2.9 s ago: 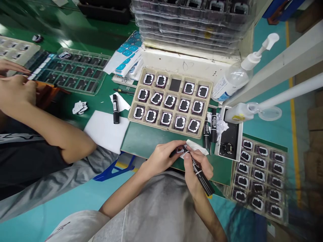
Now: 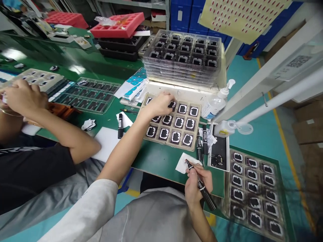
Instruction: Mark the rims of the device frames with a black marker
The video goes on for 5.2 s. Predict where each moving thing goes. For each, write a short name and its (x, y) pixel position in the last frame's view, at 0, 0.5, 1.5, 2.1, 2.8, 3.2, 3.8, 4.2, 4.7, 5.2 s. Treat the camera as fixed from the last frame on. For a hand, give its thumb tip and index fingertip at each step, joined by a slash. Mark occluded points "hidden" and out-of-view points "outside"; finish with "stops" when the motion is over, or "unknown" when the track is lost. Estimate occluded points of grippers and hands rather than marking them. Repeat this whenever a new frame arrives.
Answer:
black marker: (201, 184) (200, 184) (201, 184) (195, 181) (194, 182) (193, 181) (193, 182) (196, 184) (197, 183) hidden
purple and white device frame: (183, 109) (183, 109) (177, 153) (178, 161) (177, 161) (177, 161) (177, 160) (178, 160) (177, 160) (177, 155)
left hand: (173, 108)/(175, 101) (182, 111)/(184, 108) (182, 162)/(182, 148) (179, 164)/(183, 155) (179, 164)/(183, 155) (179, 164)/(183, 155) (179, 165)/(182, 154) (181, 167)/(181, 154) (180, 166)/(182, 155) (180, 159)/(180, 147)
right hand: (189, 171)/(192, 172) (189, 171)/(193, 172) (189, 170)/(192, 171) (182, 166)/(184, 164) (182, 167)/(184, 164) (181, 166)/(184, 163) (182, 165)/(183, 164) (182, 170)/(186, 168) (185, 173)/(189, 170) unknown

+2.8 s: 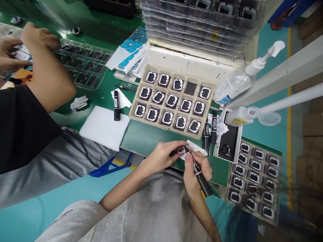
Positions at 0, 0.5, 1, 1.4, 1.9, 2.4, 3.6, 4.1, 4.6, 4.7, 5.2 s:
black marker: (198, 173) (197, 172) (199, 173) (200, 175) (202, 175) hidden (207, 177) (204, 175) (202, 173) stops
purple and white device frame: (181, 150) (180, 150) (181, 149) (182, 149) (181, 149) (182, 144) hidden (191, 88) stops
purple and white device frame: (205, 92) (205, 92) (205, 92) (205, 92) (205, 92) (205, 92) (207, 92) (173, 124) (181, 148) stops
left hand: (183, 153)/(188, 144) (183, 152)/(188, 144) (183, 154)/(186, 143) (185, 156)/(186, 142) (184, 155)/(188, 144) (185, 149)/(187, 135) (205, 95)/(210, 91) (176, 119)/(182, 119) (186, 156)/(186, 143) stops
right hand: (186, 156)/(189, 153) (185, 156)/(189, 153) (187, 155)/(188, 154) (186, 160)/(191, 158) (189, 162)/(194, 161) unknown

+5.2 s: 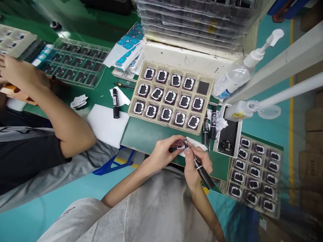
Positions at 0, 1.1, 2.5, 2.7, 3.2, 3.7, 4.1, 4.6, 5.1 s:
black marker: (200, 167) (198, 168) (209, 171) (207, 170) (207, 170) (207, 170) (204, 169) stops
purple and white device frame: (176, 80) (176, 80) (176, 80) (176, 80) (176, 80) (176, 80) (178, 77) (174, 13) hidden
purple and white device frame: (189, 83) (189, 83) (189, 83) (189, 83) (189, 83) (189, 83) (190, 81) (201, 23) hidden
purple and white device frame: (180, 145) (180, 146) (182, 141) (191, 111) (207, 86) (207, 86) (209, 84) (253, 13) hidden
beige tray of device frames: (170, 97) (170, 97) (170, 97) (170, 97) (170, 97) (170, 97) (170, 91) (157, 53) outside
left hand: (185, 150)/(187, 140) (184, 149)/(187, 142) (187, 149)/(185, 134) (196, 121)/(196, 105) (195, 104)/(193, 92) (156, 128)/(157, 123) (160, 105)/(156, 101) (131, 82)/(122, 65) outside
right hand: (186, 151)/(189, 150) (184, 152)/(187, 150) (198, 156)/(200, 157) (199, 155)/(202, 156) (197, 156)/(201, 156) stops

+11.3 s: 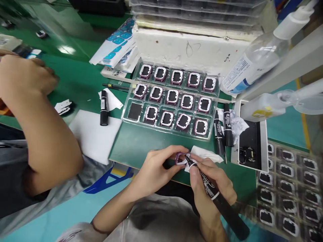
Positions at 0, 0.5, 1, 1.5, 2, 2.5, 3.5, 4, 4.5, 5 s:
black marker: (215, 195) (215, 194) (211, 199) (212, 199) (211, 199) (211, 198) (213, 190) (213, 187) (214, 192) (216, 197)
purple and white device frame: (182, 159) (182, 159) (181, 161) (182, 161) (182, 160) (181, 158) (177, 157) (132, 113) (135, 111) (135, 111)
left hand: (183, 164)/(188, 153) (184, 164)/(187, 152) (183, 165)/(188, 153) (183, 165)/(187, 153) (183, 165)/(187, 152) (185, 167)/(186, 151) (184, 171)/(182, 150) (138, 120)/(133, 103) (134, 112)/(132, 99) (153, 113)/(148, 112)
right hand: (190, 165)/(191, 170) (190, 164)/(192, 166) (186, 172)/(189, 170) (188, 170)/(190, 167) (188, 169)/(190, 168) (186, 172)/(191, 170) unknown

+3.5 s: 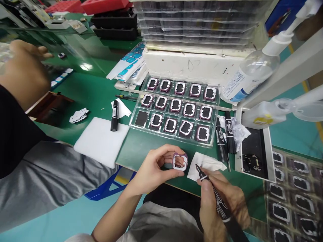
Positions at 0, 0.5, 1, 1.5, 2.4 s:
black marker: (216, 198) (217, 196) (217, 200) (219, 205) hidden
purple and white device frame: (180, 162) (139, 120) (142, 118) stops
purple and white device frame: (156, 121) (156, 121) (156, 121) (158, 124) (185, 167)
left hand: (186, 177)/(184, 155) (144, 127)/(140, 111) (140, 119)/(139, 108) (157, 120)/(153, 119) (191, 175)/(191, 160)

